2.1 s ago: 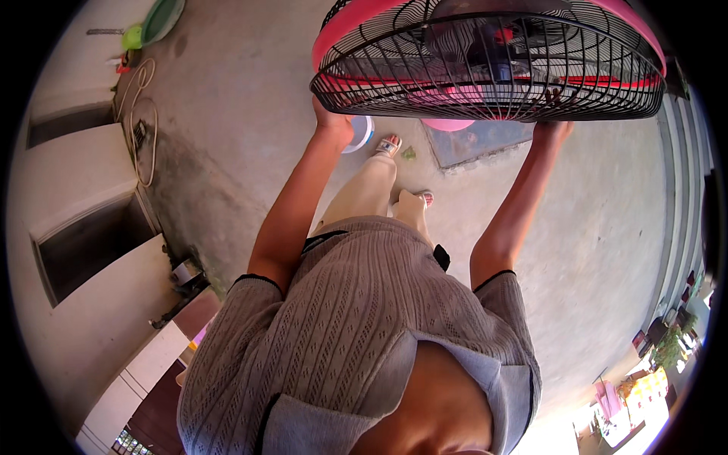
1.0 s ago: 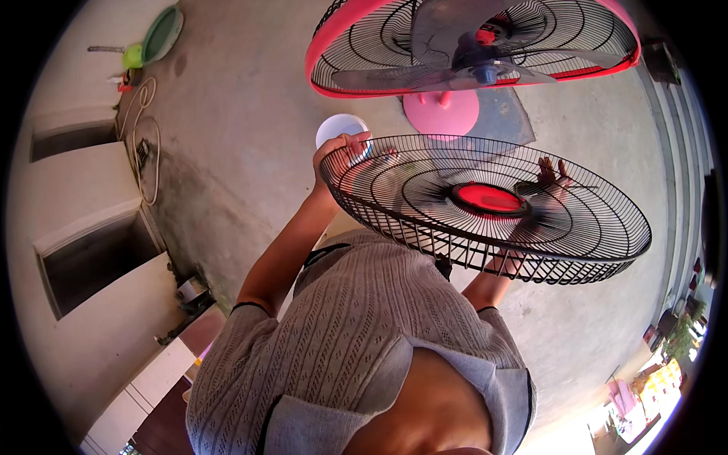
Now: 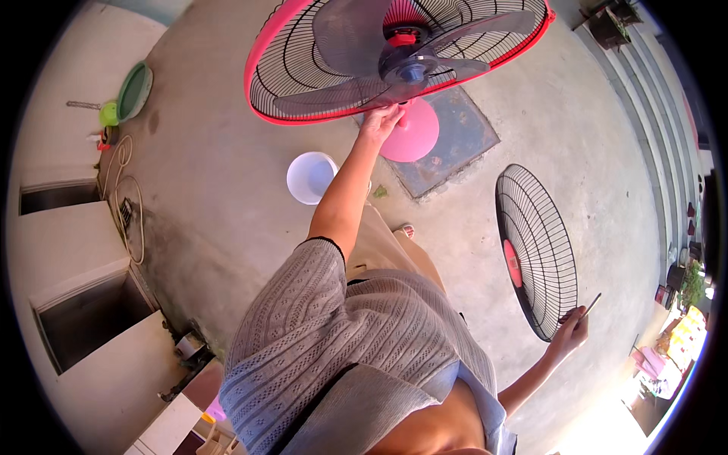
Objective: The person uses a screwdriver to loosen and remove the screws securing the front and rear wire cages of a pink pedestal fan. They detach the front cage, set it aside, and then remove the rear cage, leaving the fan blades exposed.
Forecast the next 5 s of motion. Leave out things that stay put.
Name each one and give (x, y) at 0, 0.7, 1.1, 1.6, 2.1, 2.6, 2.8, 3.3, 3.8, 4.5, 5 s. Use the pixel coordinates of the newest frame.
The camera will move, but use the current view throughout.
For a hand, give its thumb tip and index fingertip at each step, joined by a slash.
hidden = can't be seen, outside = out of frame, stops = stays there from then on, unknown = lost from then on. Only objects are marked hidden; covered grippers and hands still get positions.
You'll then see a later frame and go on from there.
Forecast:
black wire front fan cage with red center cap: (532, 255) (507, 293) (504, 274) (499, 285) (489, 267) (479, 265) (481, 262) (481, 259) (474, 254) (479, 250) (472, 256)
screwdriver with black and yellow handle: (585, 313) (551, 338) (546, 319) (544, 321) (539, 303) (520, 290) (517, 286) (515, 282) (500, 275) (501, 277) (500, 289)
left hand: (391, 106)/(390, 101) (386, 108)/(381, 108) (399, 110)/(394, 103) (401, 105)/(395, 103) (392, 108)/(388, 107) (303, 117)/(294, 109) (295, 118)/(291, 111) (292, 116)/(288, 114) (233, 110)/(229, 101) (291, 127)/(266, 113) (374, 119)/(369, 110)
right hand: (583, 307)/(567, 316) (551, 333)/(534, 341) (545, 309)/(532, 318) (541, 313)/(530, 324) (534, 297)/(522, 308) (516, 286)/(507, 297) (514, 283)/(505, 294) (511, 278)/(503, 290) (498, 276)/(493, 286) (498, 274)/(494, 283) (497, 283)/(491, 295)

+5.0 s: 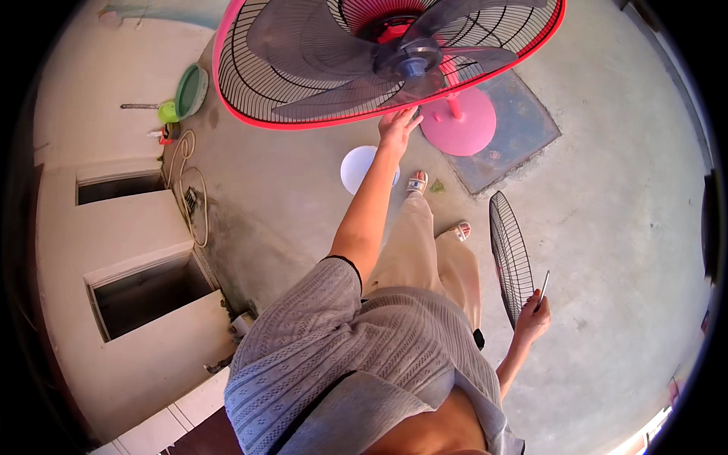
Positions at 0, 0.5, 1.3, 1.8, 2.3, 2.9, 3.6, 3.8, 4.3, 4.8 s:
black wire front fan cage with red center cap: (511, 259) (496, 256) (436, 217) (366, 172) (363, 176) (353, 172) stops
screwdriver with black and yellow handle: (540, 298) (536, 297) (463, 249) (479, 240) (477, 224) (481, 208) (456, 116) stops
left hand: (410, 111)/(406, 102) (416, 105)/(414, 104) (399, 226)/(404, 227) (371, 216)/(359, 213) (391, 217)/(390, 215) (391, 190)/(392, 191) (403, 108)/(406, 104) (402, 109)/(403, 103) (444, 110)/(443, 106) (436, 108)/(439, 96)
right hand: (538, 291)/(531, 303) (531, 289)/(524, 302) (432, 239)/(436, 242) (473, 239)/(475, 244) (470, 223)/(471, 228) (472, 194)/(475, 193) (450, 98)/(455, 89) (445, 97)/(448, 89) (444, 101)/(444, 96) (442, 100)/(441, 95)

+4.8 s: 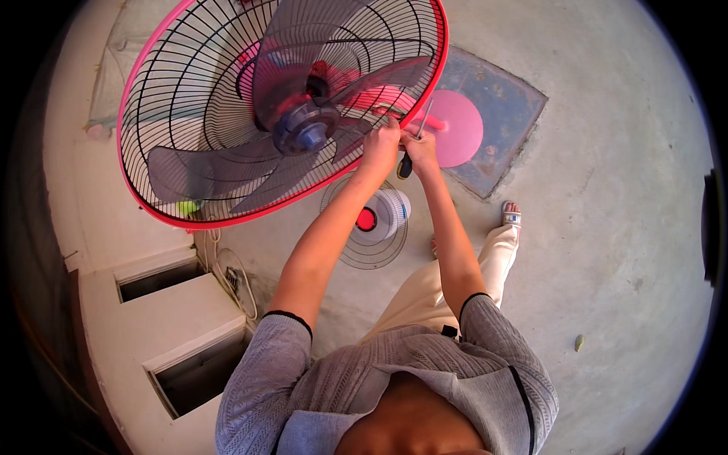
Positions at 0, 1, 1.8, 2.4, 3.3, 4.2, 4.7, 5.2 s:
screwdriver with black and yellow handle: (415, 143) (418, 140) (420, 137) (421, 136) (331, 211) (336, 207) (455, 114) (471, 38)
left hand: (395, 140)/(392, 127) (325, 175)/(326, 173) (305, 192)/(305, 191) (291, 199)/(287, 194) (294, 199)/(291, 194) (294, 192)/(291, 190) (307, 180)/(306, 177) (353, 208)/(360, 204)
right hand: (398, 129)/(395, 124) (402, 121)/(407, 123) (402, 120)/(407, 121) (404, 117)/(408, 119) (315, 196)/(313, 194) (321, 193)/(318, 195) (441, 96)/(449, 88) (445, 26)/(446, 14)

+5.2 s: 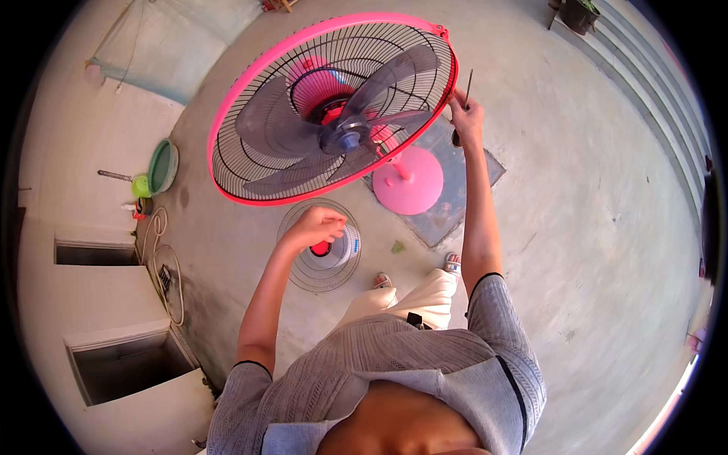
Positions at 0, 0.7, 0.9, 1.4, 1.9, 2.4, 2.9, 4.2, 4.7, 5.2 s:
screwdriver with black and yellow handle: (464, 109) (475, 112) (476, 111) (480, 114) (482, 117) (486, 57) (448, 56) (445, 57) (447, 57) (458, 48)
left hand: (340, 217)/(343, 215) (450, 112)/(447, 114) (452, 115)/(449, 113) (457, 116)/(453, 112) (454, 119)/(453, 112) (367, 59)/(370, 28) (305, 56)/(303, 40) (212, 165)/(210, 165) (217, 139)/(205, 120) (229, 134)/(203, 104)
right hand: (450, 96)/(452, 87) (455, 105)/(454, 105) (457, 104)/(456, 104) (459, 104)/(462, 106) (462, 108)/(463, 102) (458, 60)/(462, 37) (443, 56)/(441, 42) (436, 54)/(438, 43) (435, 52)/(438, 31) (442, 47)/(453, 27)

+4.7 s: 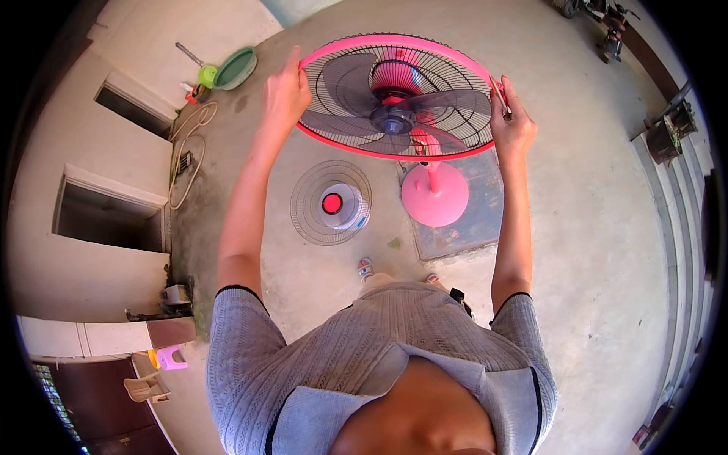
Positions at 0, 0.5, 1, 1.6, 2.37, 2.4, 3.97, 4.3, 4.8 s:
black wire front fan cage with red center cap: (331, 202) (331, 202) (331, 202) (347, 211) (288, 240) (284, 244) (555, 208) (468, 209) (412, 167)
screwdriver with black and yellow handle: (503, 102) (516, 100) (497, 286) (455, 282) (357, 222) (340, 225) (662, 330) (529, 299) (467, 242)
left hand: (301, 71)/(300, 53) (312, 72)/(305, 40) (307, 237)/(301, 246) (331, 249)/(330, 249) (259, 302)/(268, 296) (255, 307)/(264, 301) (442, 198)/(468, 210) (367, 183)/(369, 182) (321, 178)/(293, 143)
right hand: (496, 94)/(506, 79) (504, 93)/(521, 82) (491, 279)/(493, 291) (448, 278)/(452, 289) (350, 228)/(353, 218) (336, 226)/(334, 209) (672, 291)/(656, 302) (546, 283)/(530, 281) (484, 225)/(469, 225)

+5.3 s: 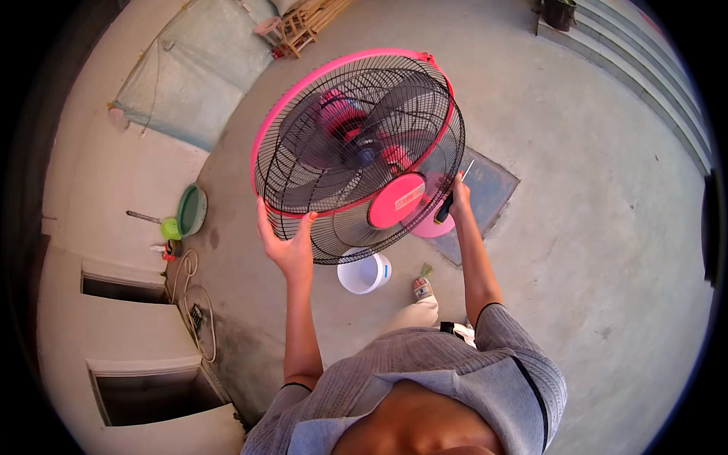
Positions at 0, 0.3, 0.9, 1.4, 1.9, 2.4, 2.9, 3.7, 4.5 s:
black wire front fan cage with red center cap: (366, 168) (364, 161) (363, 152) (361, 151) (361, 151) (365, 148) (370, 147) (367, 148) (360, 148)
screwdriver with black and yellow handle: (453, 193) (452, 190) (450, 183) (448, 179) (448, 182) (450, 180) (454, 177) (453, 174) (440, 172)
left hand: (311, 213)/(263, 199) (308, 205)/(259, 190) (305, 200)/(255, 185) (302, 197)/(253, 183) (300, 196)/(254, 181) (303, 195)/(254, 180) (306, 195)/(257, 182) (305, 196)/(262, 183) (297, 204)/(256, 191)
right hand: (459, 171)/(447, 178) (459, 166)/(445, 174) (459, 159)/(450, 172) (458, 156)/(447, 166) (457, 158)/(447, 168) (459, 155)/(446, 162) (460, 153)/(451, 162) (459, 151)/(448, 158) (449, 148)/(436, 157)

